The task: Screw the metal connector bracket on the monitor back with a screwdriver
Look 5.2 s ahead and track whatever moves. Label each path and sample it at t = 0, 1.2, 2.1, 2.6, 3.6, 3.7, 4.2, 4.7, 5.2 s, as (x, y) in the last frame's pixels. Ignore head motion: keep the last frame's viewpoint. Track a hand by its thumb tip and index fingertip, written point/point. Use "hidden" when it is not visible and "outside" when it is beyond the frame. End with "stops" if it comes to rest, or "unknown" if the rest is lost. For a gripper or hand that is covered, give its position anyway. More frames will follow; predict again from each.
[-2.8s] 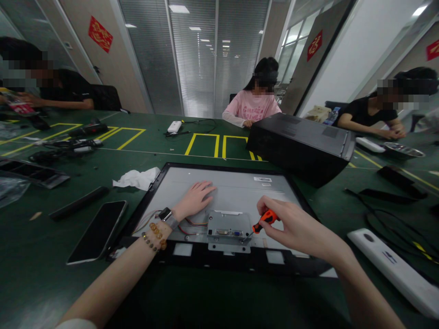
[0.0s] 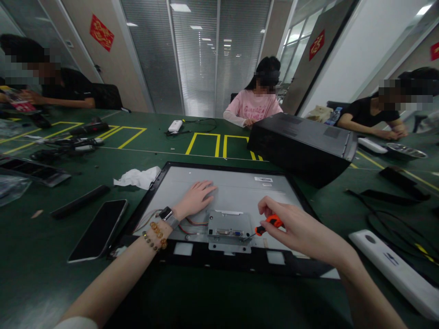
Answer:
orange and black screwdriver: (263, 228) (244, 224) (238, 226) stops
right hand: (263, 223)/(260, 219) (245, 223)/(245, 224) (240, 224)/(240, 222) (245, 232)/(241, 224) (243, 224)/(238, 222) (241, 222)/(237, 218) (240, 225)/(238, 224) (241, 224)/(238, 226) (244, 226)/(240, 227)

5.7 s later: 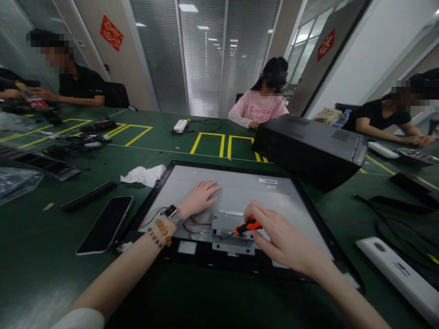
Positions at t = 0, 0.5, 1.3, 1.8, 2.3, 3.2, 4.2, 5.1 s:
right hand: (254, 232)/(246, 230) (243, 227)/(245, 226) (245, 221)/(245, 218) (246, 229)/(244, 223) (248, 229)/(244, 224) (244, 227)/(245, 225) (249, 232)/(244, 224) (245, 225)/(245, 225)

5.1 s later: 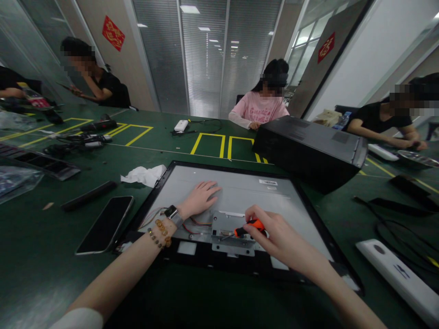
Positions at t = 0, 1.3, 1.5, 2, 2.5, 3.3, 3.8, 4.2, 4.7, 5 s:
orange and black screwdriver: (244, 230) (255, 200) (265, 196) (267, 198) stops
left hand: (215, 198)/(221, 189) (215, 197)/(221, 190) (218, 195)/(220, 196) (216, 236)/(219, 242) (219, 236)/(217, 245) (218, 239)/(219, 244) (221, 239)/(221, 246) (221, 238)/(220, 244) (213, 229)/(217, 232) (215, 230)/(220, 237)
right hand: (245, 226)/(245, 226) (259, 196)/(260, 197) (269, 188)/(274, 195) (275, 189)/(281, 202) (273, 191)/(280, 203) stops

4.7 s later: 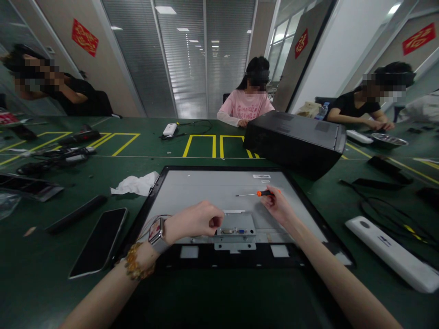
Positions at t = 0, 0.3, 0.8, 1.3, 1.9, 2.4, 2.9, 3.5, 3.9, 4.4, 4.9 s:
left hand: (213, 230)/(218, 231) (215, 230)/(221, 236) (222, 233)/(223, 239) (219, 239)/(218, 246) (218, 239)/(221, 244) (221, 237)/(219, 242) (222, 238)/(219, 243) (221, 237)/(220, 242) (219, 238)/(222, 241) (221, 236)/(223, 241) (215, 206)/(220, 208)

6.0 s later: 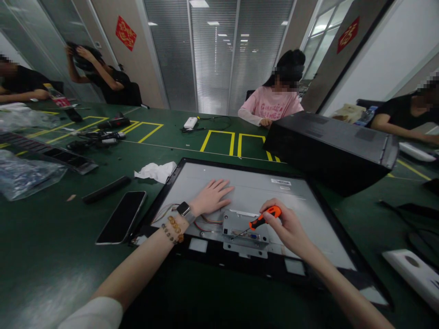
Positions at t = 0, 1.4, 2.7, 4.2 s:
orange and black screwdriver: (258, 222) (252, 228) (248, 231) (250, 232)
right hand: (262, 211)/(261, 215) (264, 228)/(250, 216) (262, 232)/(250, 222) (260, 235)/(254, 226)

